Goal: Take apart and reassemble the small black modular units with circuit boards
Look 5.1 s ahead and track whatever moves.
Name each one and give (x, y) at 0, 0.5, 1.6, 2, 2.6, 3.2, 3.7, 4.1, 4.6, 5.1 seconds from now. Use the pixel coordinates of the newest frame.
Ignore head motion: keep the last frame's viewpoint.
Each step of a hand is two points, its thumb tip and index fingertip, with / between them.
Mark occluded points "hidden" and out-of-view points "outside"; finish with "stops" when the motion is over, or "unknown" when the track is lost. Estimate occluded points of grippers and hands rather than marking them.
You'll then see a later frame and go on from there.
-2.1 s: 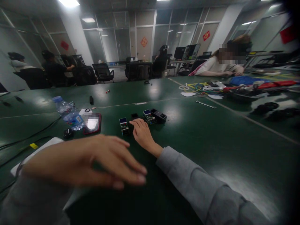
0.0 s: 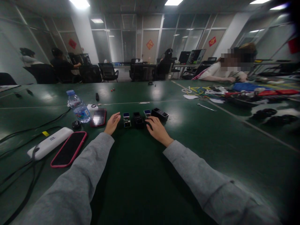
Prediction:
left hand: (120, 117)/(120, 113) (118, 117)/(110, 122) (120, 116)/(114, 123) (119, 115)/(115, 124) (118, 116)/(115, 124) (118, 116)/(114, 123) (116, 114)/(114, 124) (121, 115)/(120, 125) (124, 118)/(123, 124) (129, 127)/(127, 122)
right hand: (148, 125)/(145, 121) (161, 116)/(162, 110) (156, 119)/(160, 114) (156, 119)/(160, 114) (158, 115)/(160, 113) (165, 112)/(163, 111) (157, 118)/(158, 111) (142, 129)/(137, 122) (141, 131)/(137, 120) (148, 123)/(146, 117)

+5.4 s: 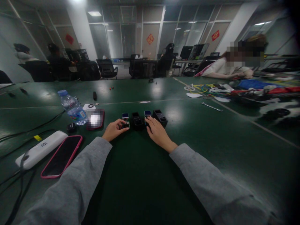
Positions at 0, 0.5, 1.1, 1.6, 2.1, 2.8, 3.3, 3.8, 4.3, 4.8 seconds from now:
left hand: (128, 129)/(126, 124) (129, 131)/(126, 123) (128, 129)/(126, 123) (128, 128)/(126, 124) (128, 128)/(126, 124) (128, 128)/(126, 123) (127, 128)/(126, 124) (123, 121)/(122, 121) (115, 116)/(115, 123) (116, 121)/(109, 124)
right hand: (148, 127)/(145, 119) (146, 130)/(140, 122) (146, 127)/(145, 118) (149, 125)/(146, 120) (150, 125)/(146, 121) (145, 129)/(141, 121) (149, 126)/(146, 121) (160, 119)/(157, 114) (157, 121)/(158, 114) (157, 123)/(159, 114)

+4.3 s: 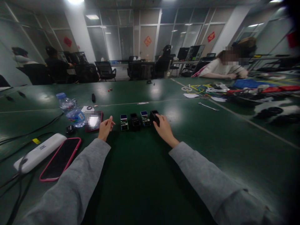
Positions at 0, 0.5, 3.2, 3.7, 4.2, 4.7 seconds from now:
left hand: (113, 117)/(113, 125) (114, 122)/(107, 126) stops
right hand: (155, 122)/(156, 114) (155, 124)/(156, 115) (223, 133)/(233, 117) (146, 125)/(144, 121) (147, 122)/(148, 117) (149, 121)/(149, 117)

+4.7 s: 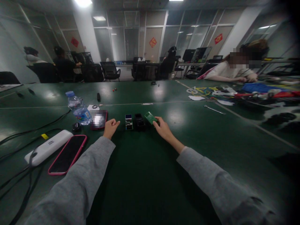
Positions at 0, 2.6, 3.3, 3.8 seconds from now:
green circuit board with small screen: (151, 118) hidden (138, 140) (138, 140)

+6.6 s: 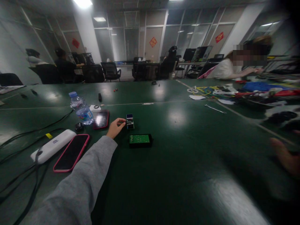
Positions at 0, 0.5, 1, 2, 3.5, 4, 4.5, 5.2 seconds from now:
green circuit board with small screen: (130, 121) (135, 121) (140, 121) (142, 121) hidden hidden (246, 144) (137, 123)
small black plastic case: hidden hidden hidden hidden hidden hidden (245, 148) (137, 126)
left hand: (125, 123)/(125, 121) (127, 126)/(130, 125) (125, 125)/(128, 124) (125, 125)/(128, 124) (124, 125)/(128, 124) (124, 125)/(128, 125) (124, 126)/(128, 125) (127, 123)/(128, 120)

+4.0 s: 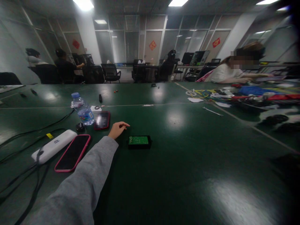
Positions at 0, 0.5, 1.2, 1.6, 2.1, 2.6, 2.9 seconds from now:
green circuit board with small screen: hidden (243, 145) (139, 124) stops
small black plastic case: hidden (242, 149) (138, 127) stops
green circuit board with small screen: (138, 140) (138, 140) (138, 140) (137, 138) (137, 135) (137, 134) (139, 131)
small black plastic case: (139, 144) (139, 144) (139, 144) (138, 141) (138, 139) (138, 138) (139, 134)

